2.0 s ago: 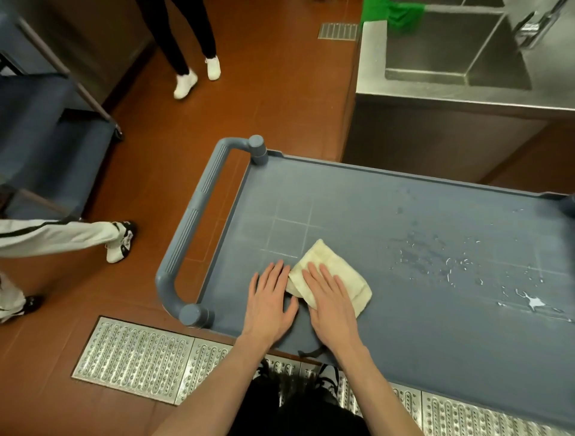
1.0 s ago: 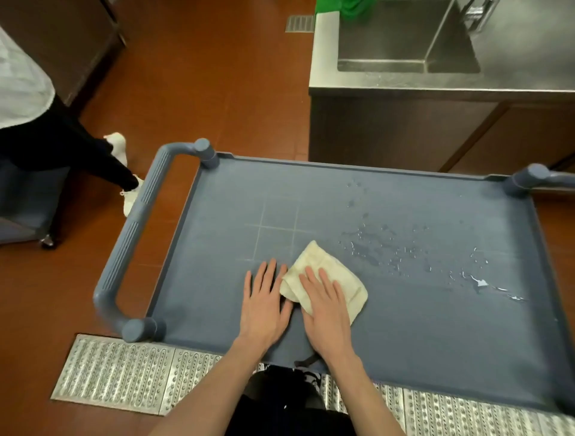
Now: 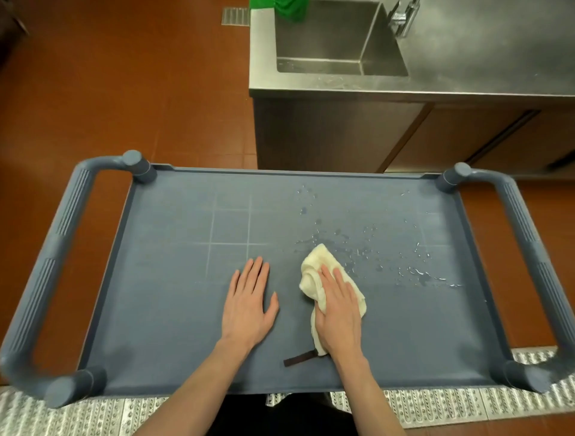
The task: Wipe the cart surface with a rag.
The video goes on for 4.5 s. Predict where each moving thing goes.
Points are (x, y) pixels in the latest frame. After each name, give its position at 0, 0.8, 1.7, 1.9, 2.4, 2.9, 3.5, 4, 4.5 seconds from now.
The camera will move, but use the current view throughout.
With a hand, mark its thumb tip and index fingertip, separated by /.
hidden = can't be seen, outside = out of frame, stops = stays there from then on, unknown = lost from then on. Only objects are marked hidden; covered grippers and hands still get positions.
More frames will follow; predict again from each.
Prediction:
pale yellow rag: (332, 289) (380, 288) (494, 296) (493, 294) (410, 282) (438, 285) (427, 284) (387, 285) (336, 281)
left hand: (272, 293)/(264, 264) (351, 291)/(343, 264) (361, 288)/(350, 262) (362, 288)/(351, 262) (361, 288)/(349, 262) (364, 287)/(353, 262) (357, 287)/(350, 262) (307, 297)/(305, 273) (253, 309)/(254, 284)
right hand: (326, 306)/(319, 271) (372, 306)/(368, 273) (479, 298)/(490, 277) (470, 295)/(483, 277) (399, 293)/(397, 269) (438, 296)/(429, 268) (410, 296)/(415, 270) (374, 300)/(373, 273) (322, 293)/(321, 270)

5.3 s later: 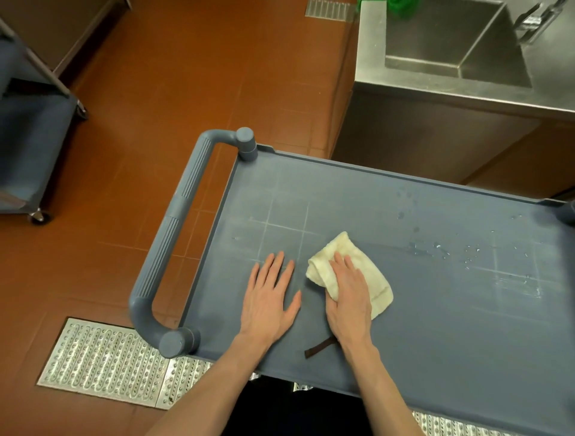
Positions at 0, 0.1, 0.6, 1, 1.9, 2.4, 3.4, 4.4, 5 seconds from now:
pale yellow rag: (351, 275) (339, 271) (350, 270) (323, 266) (268, 253) (342, 262) (347, 260) (414, 277) (515, 289)
left hand: (297, 290)/(289, 261) (298, 289)/(289, 260) (257, 289)/(250, 262) (256, 289)/(243, 261) (251, 285)/(210, 252) (253, 285)/(231, 256) (265, 276)/(243, 251) (389, 285)/(369, 251) (395, 272)/(373, 249)
right hand: (333, 284)/(332, 261) (320, 282)/(320, 257) (349, 281)/(338, 256) (311, 285)/(304, 256) (271, 279)/(248, 257) (333, 284)/(325, 253) (344, 285)/(332, 258) (403, 287)/(391, 258) (501, 300)/(498, 267)

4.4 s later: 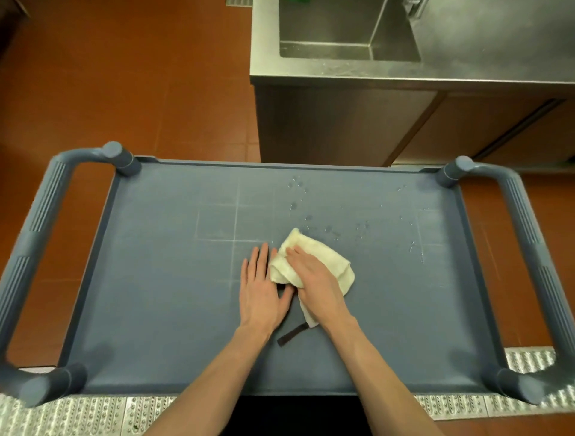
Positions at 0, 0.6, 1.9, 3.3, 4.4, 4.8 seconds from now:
pale yellow rag: (313, 269) (405, 263) (342, 251) (443, 254) (327, 250) (285, 247)
left hand: (289, 281)/(269, 250) (294, 267)/(274, 248) (302, 267)/(278, 247) (285, 271)/(276, 247) (240, 276)/(236, 251) (237, 274)/(234, 251)
right hand: (304, 280)/(289, 253) (395, 275)/(390, 244) (318, 261)/(324, 233) (425, 253)/(440, 238) (314, 259)/(312, 248) (268, 259)/(272, 236)

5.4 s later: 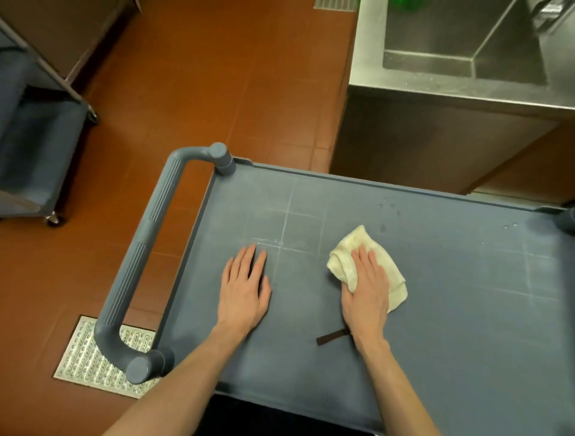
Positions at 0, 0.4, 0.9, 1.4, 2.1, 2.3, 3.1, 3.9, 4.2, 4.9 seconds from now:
pale yellow rag: (368, 269) (305, 252) (315, 258) (284, 250) (231, 243) (251, 248) (342, 241) (473, 264) (438, 261) (524, 267)
left hand: (263, 277)/(260, 253) (263, 276)/(257, 252) (232, 276)/(234, 252) (231, 276)/(213, 243) (198, 276)/(191, 241) (211, 268)/(199, 241) (297, 250)/(294, 230) (307, 244)/(300, 228) (371, 260)/(369, 240) (396, 266)/(399, 244)
right hand: (351, 279)/(356, 254) (284, 263)/(288, 242) (310, 274)/(307, 246) (263, 263)/(270, 239) (223, 264)/(208, 241) (253, 270)/(236, 245) (340, 257)/(334, 238) (462, 285)/(463, 256) (420, 281)/(417, 248) (513, 297)/(511, 259)

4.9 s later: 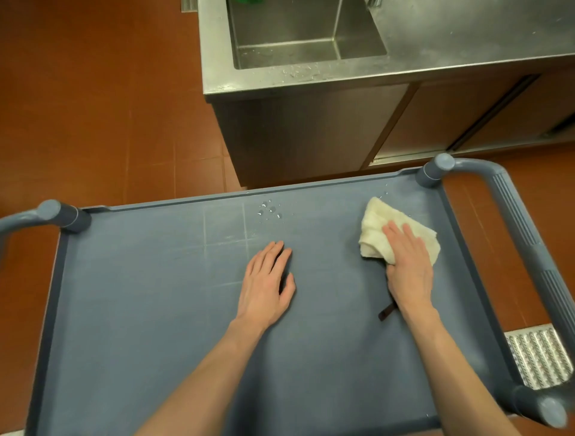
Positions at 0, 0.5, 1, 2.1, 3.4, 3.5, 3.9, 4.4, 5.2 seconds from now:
pale yellow rag: (398, 235) (431, 233) (325, 229) (404, 212) (292, 216) (266, 219) (188, 242) (259, 230) (155, 249)
left hand: (287, 275)/(286, 251) (291, 271)/(279, 243) (290, 270)/(278, 242) (246, 259)/(234, 234) (174, 291)/(165, 262) (174, 291)/(165, 263) (169, 291)/(162, 270) (120, 287)/(120, 263) (119, 285)/(100, 262)
right hand: (398, 265)/(387, 230) (411, 244)/(421, 223) (311, 248)/(311, 220) (384, 225)/(392, 203) (275, 227)/(280, 206) (250, 235)/(254, 210) (182, 264)/(174, 237) (258, 252)/(257, 225) (143, 270)/(137, 241)

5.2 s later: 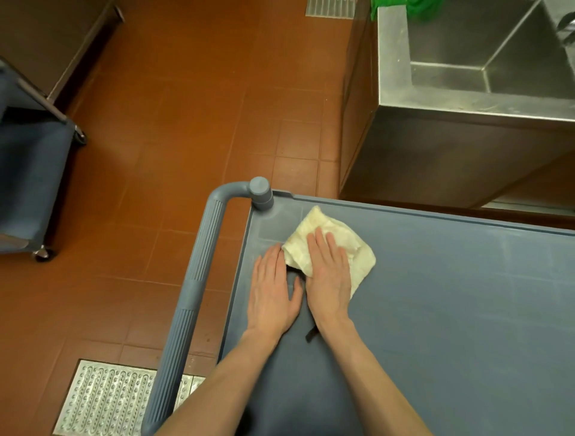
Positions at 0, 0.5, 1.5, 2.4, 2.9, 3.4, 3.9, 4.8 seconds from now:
pale yellow rag: (330, 250) (376, 240) (306, 251) (328, 246) (305, 255) (307, 279) (392, 313) outside
left hand: (294, 276)/(280, 249) (287, 277)/(278, 250) (291, 281)/(261, 241) (289, 280)/(269, 250) (277, 265)/(267, 247) (284, 251)/(283, 268) (363, 271)/(372, 263) outside
right hand: (313, 267)/(314, 237) (370, 259)/(378, 235) (298, 272)/(288, 243) (311, 267)/(312, 236) (314, 244)/(307, 243) (325, 270)/(327, 256) (436, 296)/(418, 287) outside

